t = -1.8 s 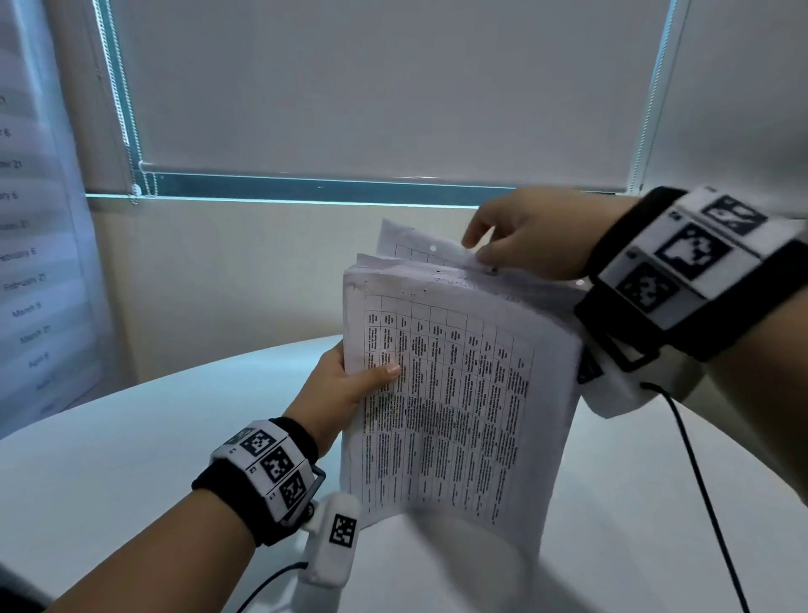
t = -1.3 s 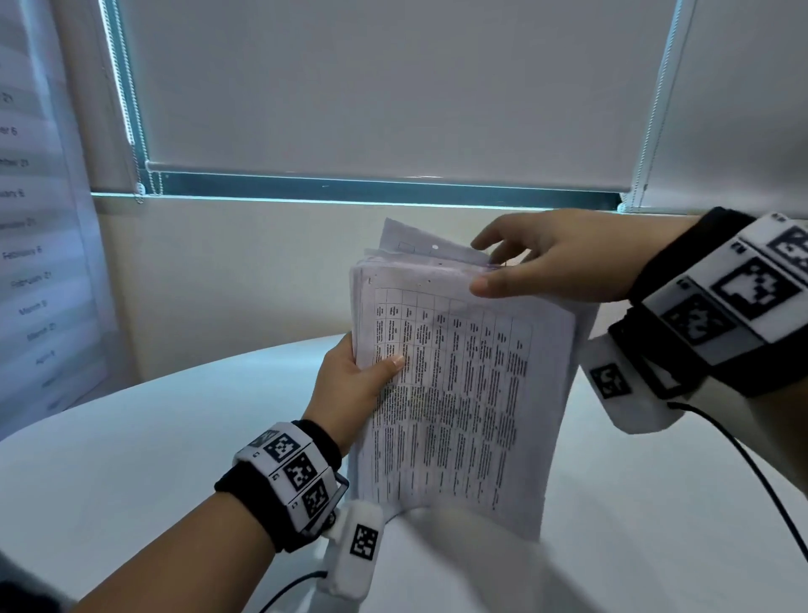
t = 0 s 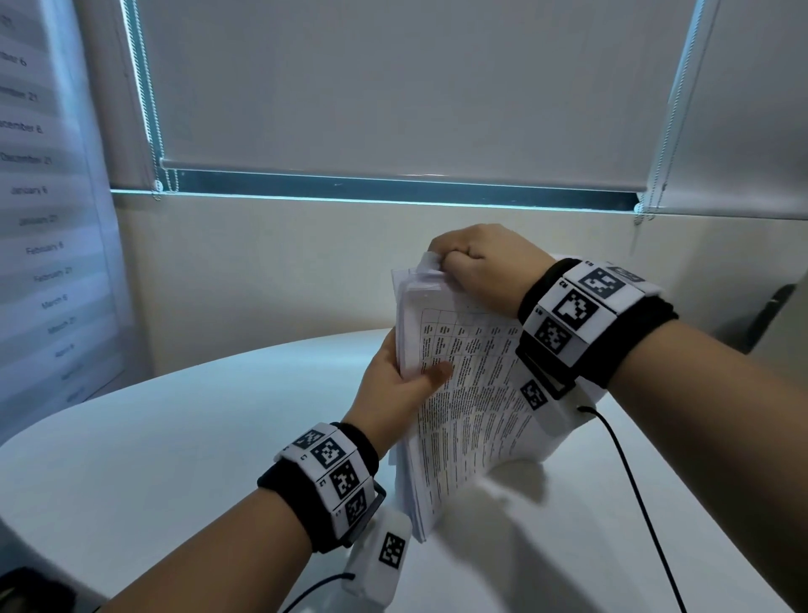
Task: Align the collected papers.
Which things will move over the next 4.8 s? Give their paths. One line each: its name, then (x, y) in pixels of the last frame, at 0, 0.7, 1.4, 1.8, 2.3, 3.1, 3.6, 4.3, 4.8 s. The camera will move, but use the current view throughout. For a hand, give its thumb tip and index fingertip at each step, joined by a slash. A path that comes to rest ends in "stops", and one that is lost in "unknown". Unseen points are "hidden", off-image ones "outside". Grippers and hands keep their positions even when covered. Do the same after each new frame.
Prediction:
stack of printed papers: (470, 389) (471, 393) (471, 389) (476, 391) (465, 368) (492, 383) (461, 400) stops
left hand: (448, 364)/(434, 334) (430, 329)/(429, 324) (386, 280)/(396, 303) (459, 365)/(441, 324) (408, 338)/(405, 316) (408, 344)/(336, 259) (394, 332)/(383, 326) (384, 371)/(382, 368) (383, 364)/(354, 323)
right hand: (446, 255)/(448, 282) (440, 320)/(431, 299) (449, 324)/(435, 308) (438, 313)/(437, 294) (539, 292)/(561, 260) (539, 351)/(539, 330) (549, 367)/(596, 297) (521, 414)/(524, 392) (520, 389)/(537, 347)

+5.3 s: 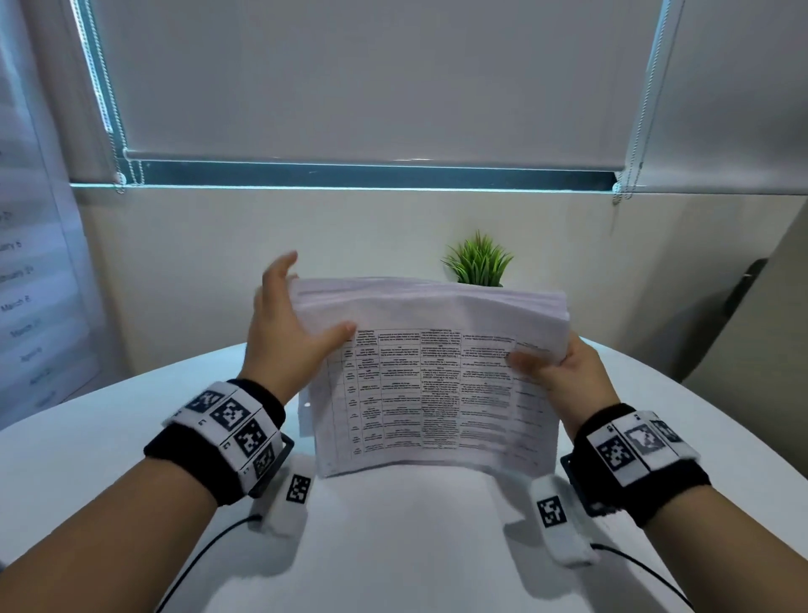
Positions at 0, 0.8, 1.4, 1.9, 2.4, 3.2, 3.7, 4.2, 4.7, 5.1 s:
stack of printed papers: (434, 377) (459, 366) (464, 373) (461, 369) (462, 372) (460, 372) (462, 366) (464, 378) (468, 353) (467, 356)
left hand: (356, 323)/(300, 258) (397, 308)/(396, 300) (420, 311)/(392, 277) (396, 260)/(369, 200) (399, 260)/(392, 225) (412, 407)/(403, 381) (411, 365)/(406, 340) (395, 372)/(395, 379) (393, 356)/(384, 383) (359, 410)/(381, 388)
right hand: (507, 360)/(512, 334) (510, 316)/(508, 285) (514, 291)/(545, 255) (535, 273)/(582, 219) (534, 267)/(546, 240) (504, 423)/(501, 393) (495, 375)/(500, 351) (516, 383)/(500, 353) (506, 356)/(511, 346) (506, 356)/(508, 342)

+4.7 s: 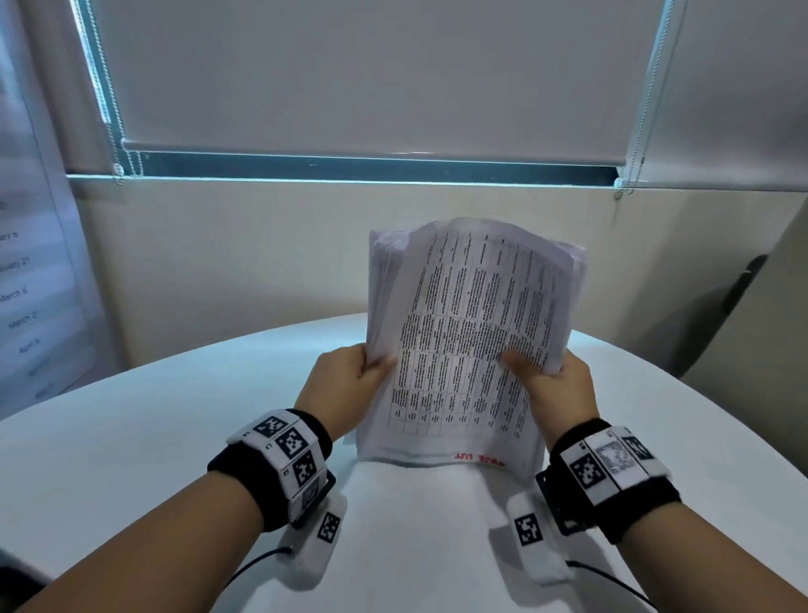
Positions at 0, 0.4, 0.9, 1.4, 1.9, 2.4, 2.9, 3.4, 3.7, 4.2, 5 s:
stack of printed papers: (465, 346) (464, 350) (461, 358) stops
left hand: (390, 349)/(380, 376) (356, 403)/(377, 381) (348, 412)/(368, 401) (345, 345)/(356, 345) (368, 291)/(376, 287) (372, 287)/(371, 287) (377, 274)/(385, 274) (383, 274)/(387, 278) (369, 256)/(376, 264) (372, 280)/(382, 265) (364, 246)/(376, 255)
right hand: (503, 350)/(508, 340) (502, 350)/(505, 336) (514, 351)/(502, 334) (517, 358)/(499, 337) (518, 358)/(501, 336) (514, 359)/(495, 340) (517, 357)/(502, 332) (512, 345)/(526, 311) (519, 340)/(539, 313) (532, 361)/(509, 333) (531, 356)/(511, 331)

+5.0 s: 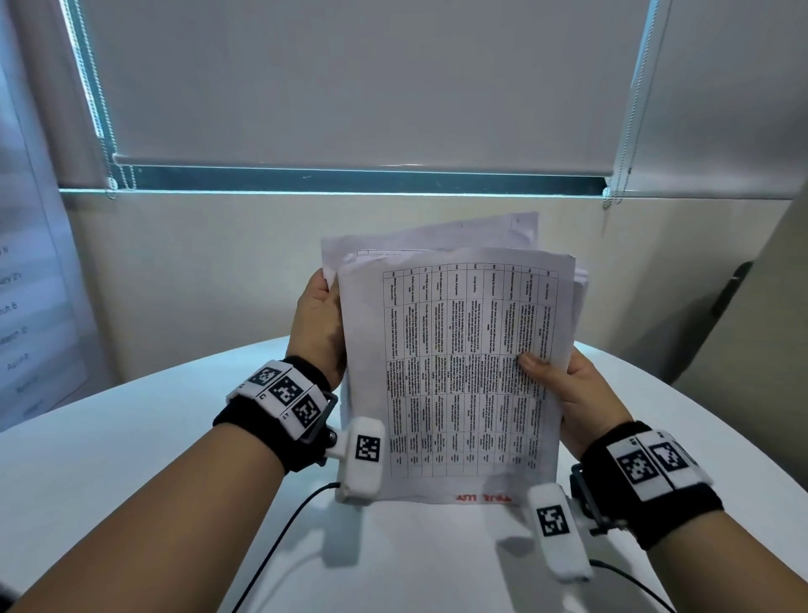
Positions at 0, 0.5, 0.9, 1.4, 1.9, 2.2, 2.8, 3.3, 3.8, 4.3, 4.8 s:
stack of printed papers: (456, 370) (456, 372) (452, 369) (447, 356) (444, 360) (441, 361) (449, 362) (448, 358) (435, 351) (421, 385) (439, 347)
left hand: (357, 259)/(370, 268) (383, 296)/(392, 283) (403, 366)/(372, 309) (383, 336)/(362, 293) (393, 322)/(356, 284) (383, 273)/(353, 195) (390, 276)/(393, 238) (395, 314)/(384, 298) (382, 290)/(311, 220) (357, 334)/(354, 296) (373, 329)/(372, 318)
right hand: (524, 367)/(504, 341) (522, 363)/(507, 340) (508, 345)/(536, 317) (488, 335)/(515, 299) (486, 321)/(560, 249) (510, 274)/(499, 235) (504, 271)/(501, 235) (483, 329)/(494, 311) (476, 334)/(481, 319) (503, 349)/(545, 287) (512, 337)/(520, 322)

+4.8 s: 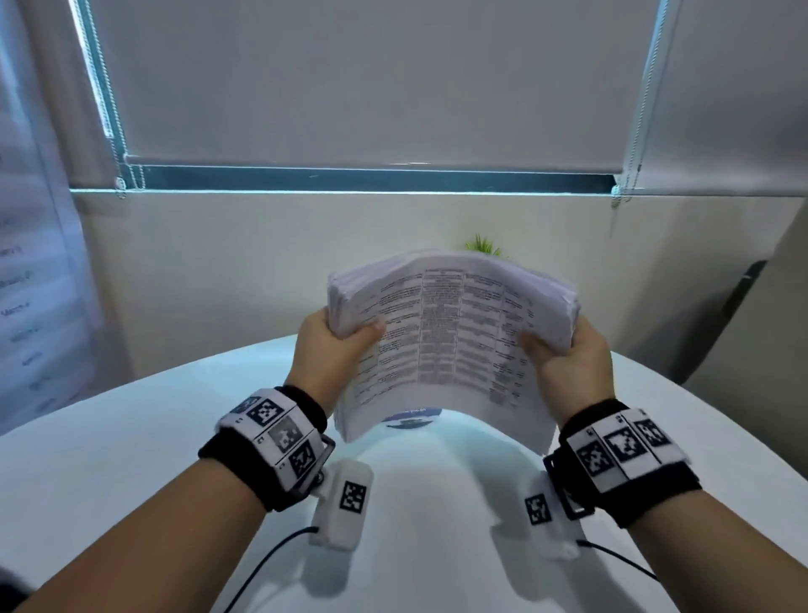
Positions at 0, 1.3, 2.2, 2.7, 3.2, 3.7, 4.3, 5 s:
stack of printed papers: (448, 346) (448, 384) (445, 387) (442, 389) (445, 389) (450, 388) (450, 389) (453, 393)
left hand: (381, 328)/(381, 317) (390, 358)/(347, 302) (374, 364)/(372, 340) (373, 364)/(373, 340) (372, 365)/(373, 344) (368, 363)/(370, 341) (365, 365)/(373, 347) (375, 365)/(376, 347)
right hand: (521, 337)/(529, 322) (533, 324)/(557, 299) (541, 323)/(551, 316) (508, 334)/(514, 302) (428, 343)/(448, 267) (350, 353)/(358, 274) (340, 331)/(340, 277) (346, 318)/(344, 321)

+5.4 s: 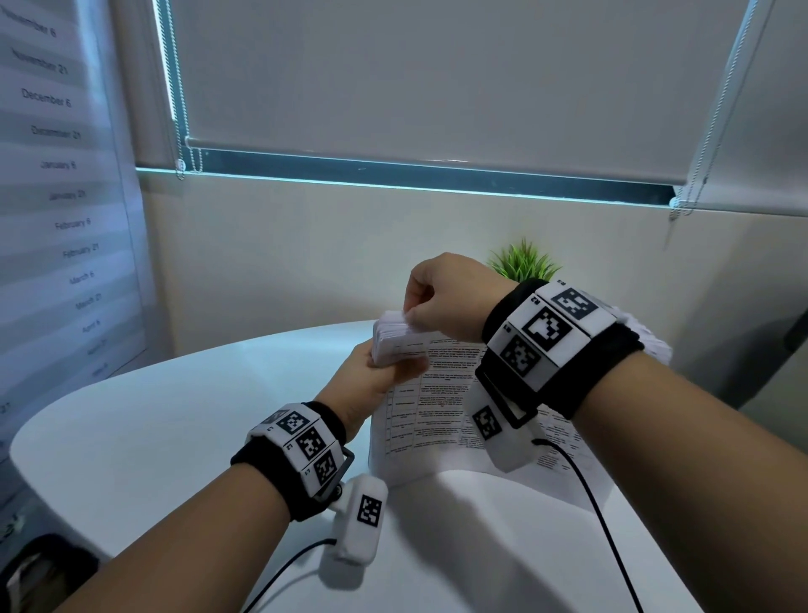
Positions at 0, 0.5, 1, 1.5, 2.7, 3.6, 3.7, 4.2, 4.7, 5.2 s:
stack of printed papers: (508, 404) (507, 405) (508, 401) (499, 403) (476, 389) (482, 369) (484, 366) (486, 365) (497, 372) (492, 372)
left hand: (434, 361)/(431, 345) (432, 361)/(426, 346) (417, 355)/(431, 345) (420, 364)/(424, 347) (430, 350)/(430, 342) (433, 345)/(415, 328) (424, 339)/(409, 320) (425, 345)/(414, 319) (445, 297)/(380, 206) (437, 329)/(405, 274)
right hand: (413, 312)/(407, 313) (394, 319)/(399, 318) (362, 354)/(376, 275) (600, 385)/(623, 366) (528, 376)/(532, 346) (542, 372)/(559, 350) (537, 371)/(562, 348) (536, 363)/(555, 342) (566, 307)/(634, 236) (557, 316)/(604, 277)

